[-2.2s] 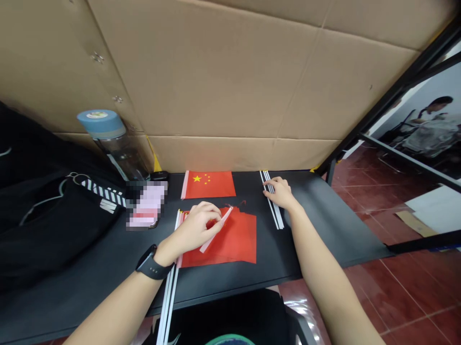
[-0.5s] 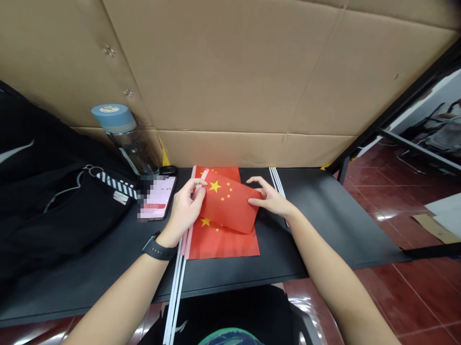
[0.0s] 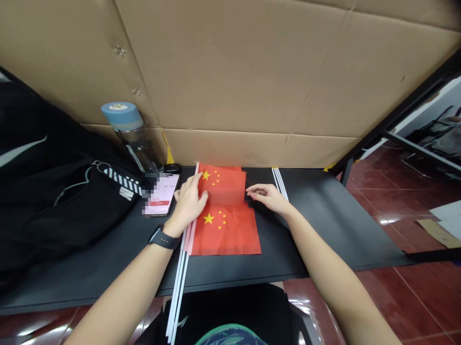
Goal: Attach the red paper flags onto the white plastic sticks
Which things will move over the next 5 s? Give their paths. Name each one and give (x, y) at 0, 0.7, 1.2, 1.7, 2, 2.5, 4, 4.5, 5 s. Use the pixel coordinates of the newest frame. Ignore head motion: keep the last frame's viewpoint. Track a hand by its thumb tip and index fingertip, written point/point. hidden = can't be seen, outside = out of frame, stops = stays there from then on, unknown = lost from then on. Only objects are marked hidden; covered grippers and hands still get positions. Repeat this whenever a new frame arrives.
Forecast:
red paper flag with yellow stars: (222, 186) (220, 182) (221, 180) stops
red paper flag with yellow stars: (224, 231) (224, 231) (224, 231) (224, 231) (224, 231) (223, 224) (241, 222) (261, 211) (257, 217)
white plastic stick: (183, 273) (183, 273) (183, 273) (183, 273) (183, 273) (187, 267) (215, 262) (238, 254) (236, 250)
left hand: (205, 191)/(203, 173) (215, 202)/(217, 193) (212, 200)/(215, 191) (211, 199)/(212, 189) (204, 197)/(207, 189) (202, 207)/(203, 206) (212, 202)/(210, 201) (223, 201)/(221, 197) (215, 190)/(211, 188)
right hand: (249, 194)/(245, 192) (253, 195)/(249, 187) (241, 204)/(236, 195) (239, 205)/(234, 193) (241, 204)/(236, 192) (239, 211)/(239, 206) (249, 201)/(251, 202) (218, 226)/(231, 229) (226, 224)/(236, 231)

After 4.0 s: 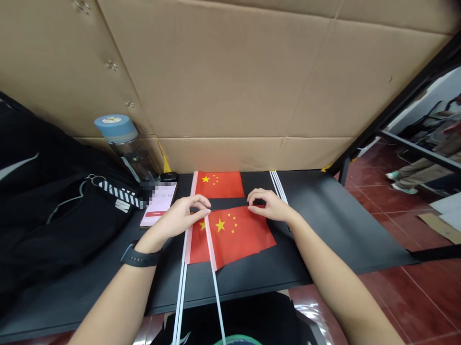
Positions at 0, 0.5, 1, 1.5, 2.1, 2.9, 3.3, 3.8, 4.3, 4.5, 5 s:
red paper flag with yellow stars: (239, 235) (254, 225) (251, 228) (247, 233) (249, 225) (244, 230) (250, 228) (251, 228) (250, 230) (248, 228) (246, 229)
white plastic stick: (215, 276) (238, 266) (236, 260) (232, 259) (227, 248) (224, 235) (235, 231) (237, 214) (238, 196) (244, 190) (284, 170)
left hand: (211, 210)/(209, 208) (222, 208)/(220, 205) (213, 197)/(210, 195) (222, 204)/(220, 210) (212, 197)/(214, 202) (225, 210)/(223, 222) (234, 220)/(233, 225) (235, 227)/(232, 233) (231, 223)/(229, 229) (232, 224)/(229, 230) (226, 224)/(220, 232)
right hand: (249, 207)/(251, 208) (218, 234)/(231, 237) (226, 232)/(237, 238) (225, 229)/(236, 235) (221, 235)/(227, 237) (239, 198)/(228, 195) (241, 194)/(231, 192) (250, 187)/(241, 181) (244, 201)/(230, 196) (249, 193)/(236, 192) (281, 172)/(273, 176)

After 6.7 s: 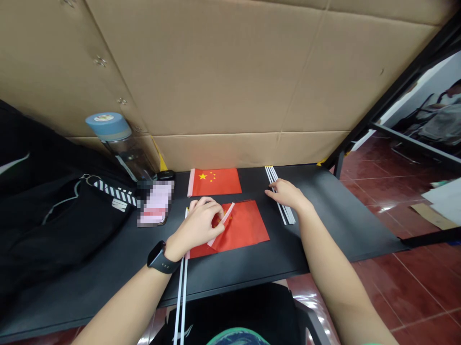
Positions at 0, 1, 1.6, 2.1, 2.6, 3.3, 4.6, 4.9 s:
red paper flag with yellow stars: (236, 227) (252, 231) (250, 232) (229, 218) (222, 202) (221, 188) (218, 186) (217, 184)
left hand: (220, 223)/(220, 223) (229, 222)/(232, 216) (224, 225)/(221, 221) (206, 195)/(200, 180) (194, 187)/(187, 173) (216, 206)/(217, 193) (220, 205)/(220, 193) (221, 207)/(220, 194)
right hand: (266, 190)/(269, 188) (255, 211)/(253, 206) (259, 214)/(252, 204) (257, 209)/(256, 200) (247, 193)/(242, 191) (235, 199)/(233, 192) (235, 202)/(234, 195) (234, 199)/(232, 189)

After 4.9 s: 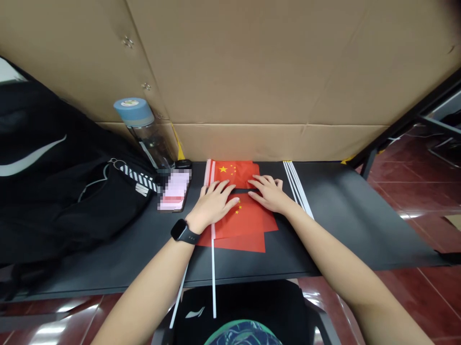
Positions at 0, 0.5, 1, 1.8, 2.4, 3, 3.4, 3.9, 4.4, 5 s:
white plastic stick: (213, 250) (213, 250) (213, 250) (203, 253) (204, 251) (204, 252) (206, 248) (211, 252) (216, 253) (215, 256)
red paper flag with yellow stars: (236, 242) (236, 242) (236, 242) (236, 242) (236, 242) (236, 242) (236, 242) (249, 243) (251, 241) (254, 244)
white plastic stick: (185, 270) (185, 270) (185, 270) (185, 270) (185, 270) (185, 270) (185, 270) (212, 262) (215, 264) (210, 263)
left hand: (237, 199)/(235, 186) (235, 199)/(233, 187) (235, 200)/(233, 186) (236, 218)/(236, 199) (233, 215)/(234, 203) (207, 207)/(218, 197) (197, 203)/(216, 196) (206, 210)/(215, 199) (213, 203)/(216, 195) (213, 201)/(217, 197)
right hand: (250, 192)/(248, 182) (250, 195)/(248, 185) (254, 194)/(250, 184) (268, 199)/(268, 205) (273, 197)/(268, 195) (264, 213)/(266, 204) (270, 209)/(274, 212) (267, 207)/(265, 202) (262, 214)/(253, 202) (260, 218)/(249, 206)

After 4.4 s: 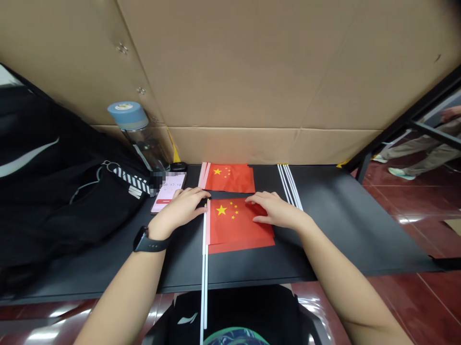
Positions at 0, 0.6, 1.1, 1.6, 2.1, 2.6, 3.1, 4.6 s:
red paper flag with yellow stars: (240, 221) (239, 225) (240, 227) (244, 228) (253, 231) (248, 221) (245, 227) (240, 215)
white plastic stick: (207, 257) (206, 260) (209, 266) (220, 267) (242, 265) (243, 258) (244, 253) (243, 190)
red paper flag with yellow stars: (241, 245) (225, 238) stops
left hand: (207, 206)/(210, 198) (207, 204)/(211, 200) (208, 202)/(210, 204) (211, 203)/(213, 206) (221, 203)/(221, 205) (226, 199)/(227, 199) (228, 195)/(232, 190) (227, 199)/(223, 204)
right hand: (255, 218)/(246, 205) (253, 222)/(243, 209) (253, 221)/(242, 212) (251, 216)/(244, 214) (241, 220)/(238, 210) (231, 222)/(231, 226) (234, 216)/(240, 220) (239, 212)/(247, 216)

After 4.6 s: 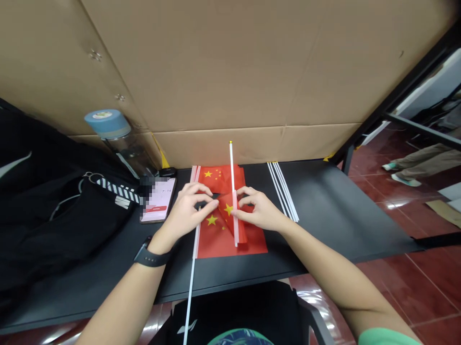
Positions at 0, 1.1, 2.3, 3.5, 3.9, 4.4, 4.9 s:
red paper flag with yellow stars: (232, 217) (233, 221) (226, 219) (227, 220) (227, 221) (228, 224) (226, 206)
white plastic stick: (233, 192) (244, 186) (271, 195) (281, 194) (281, 194) (274, 190) (274, 190)
left hand: (217, 202)/(214, 207) (233, 223)/(230, 227) (224, 216)/(221, 221) (225, 217)/(222, 222) (226, 218)/(222, 223) (225, 215)/(224, 218) (197, 185)/(196, 188)
right hand: (231, 214)/(239, 217) (242, 190)/(241, 194) (268, 185)/(272, 189) (273, 177)/(280, 177) (273, 177)/(281, 178) (243, 233)/(229, 209) (250, 205)/(258, 205)

